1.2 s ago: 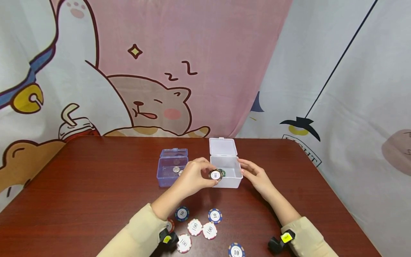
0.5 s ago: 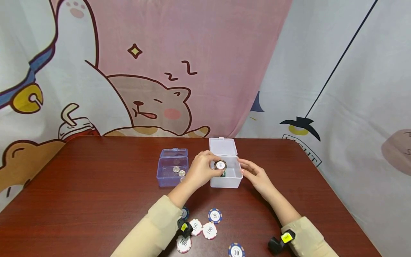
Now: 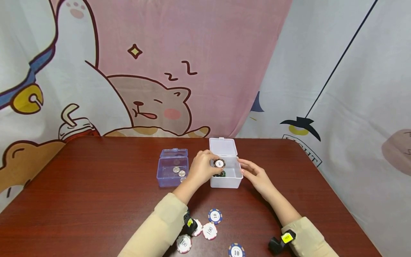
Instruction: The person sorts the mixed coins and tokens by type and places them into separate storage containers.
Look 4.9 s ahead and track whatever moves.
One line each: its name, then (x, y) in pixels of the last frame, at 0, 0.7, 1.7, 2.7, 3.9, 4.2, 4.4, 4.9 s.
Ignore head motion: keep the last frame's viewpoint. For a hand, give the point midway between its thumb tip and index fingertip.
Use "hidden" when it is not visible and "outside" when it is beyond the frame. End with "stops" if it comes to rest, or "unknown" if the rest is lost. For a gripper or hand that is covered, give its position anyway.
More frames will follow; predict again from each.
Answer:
left hand: (226, 165) (225, 164) (221, 178) (202, 198) (189, 217) stops

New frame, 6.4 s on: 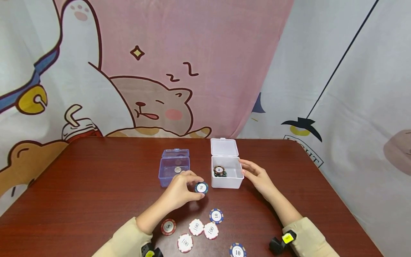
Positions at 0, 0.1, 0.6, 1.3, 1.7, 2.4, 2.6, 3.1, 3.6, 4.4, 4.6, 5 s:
dark blue and teal poker chip: (202, 188) (203, 186) (210, 178) (219, 166) (221, 162) (223, 165) (222, 165) (222, 172) stops
left hand: (208, 190) (209, 188) (217, 180) (226, 167) (228, 163) (230, 166) (228, 166) (228, 165) (228, 162) (230, 180) (229, 185) (228, 196)

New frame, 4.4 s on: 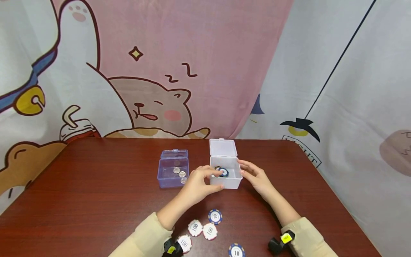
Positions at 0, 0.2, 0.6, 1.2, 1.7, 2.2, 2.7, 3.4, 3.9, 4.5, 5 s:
left hand: (228, 181) (228, 186) (227, 196) (225, 211) (224, 216) (224, 218) stops

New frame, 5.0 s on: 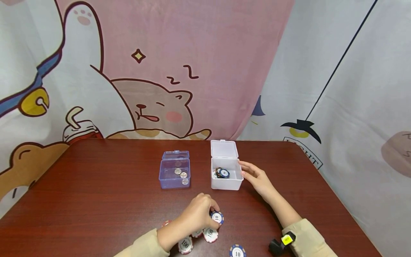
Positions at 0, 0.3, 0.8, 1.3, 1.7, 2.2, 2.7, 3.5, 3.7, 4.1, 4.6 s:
blue and yellow 10 poker chip: (217, 218) (217, 218) (219, 217) (221, 213) (221, 210) (225, 201) (224, 183) (224, 166) (223, 166) (221, 167) (226, 172)
left hand: (223, 220) (223, 220) (225, 219) (227, 216) (228, 213) (231, 203) (232, 186) (231, 167) (231, 168) (229, 168) (228, 164)

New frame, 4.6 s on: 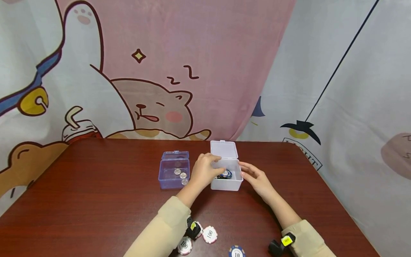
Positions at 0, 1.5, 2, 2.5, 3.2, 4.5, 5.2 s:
white 100 poker chip: (210, 234) (210, 234) (210, 234) (210, 234) (210, 236) (214, 208) (219, 182)
left hand: (228, 164) (229, 207) (224, 229) (219, 237) (217, 242) (222, 211) (228, 184)

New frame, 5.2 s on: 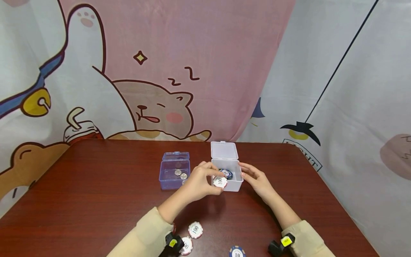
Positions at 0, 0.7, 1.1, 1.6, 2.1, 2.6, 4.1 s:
white 100 poker chip: (220, 182) (220, 169) (221, 167) (221, 169) (219, 172) (217, 174) (217, 174)
left hand: (228, 184) (228, 169) (228, 168) (229, 169) (229, 167) (233, 172) (248, 237)

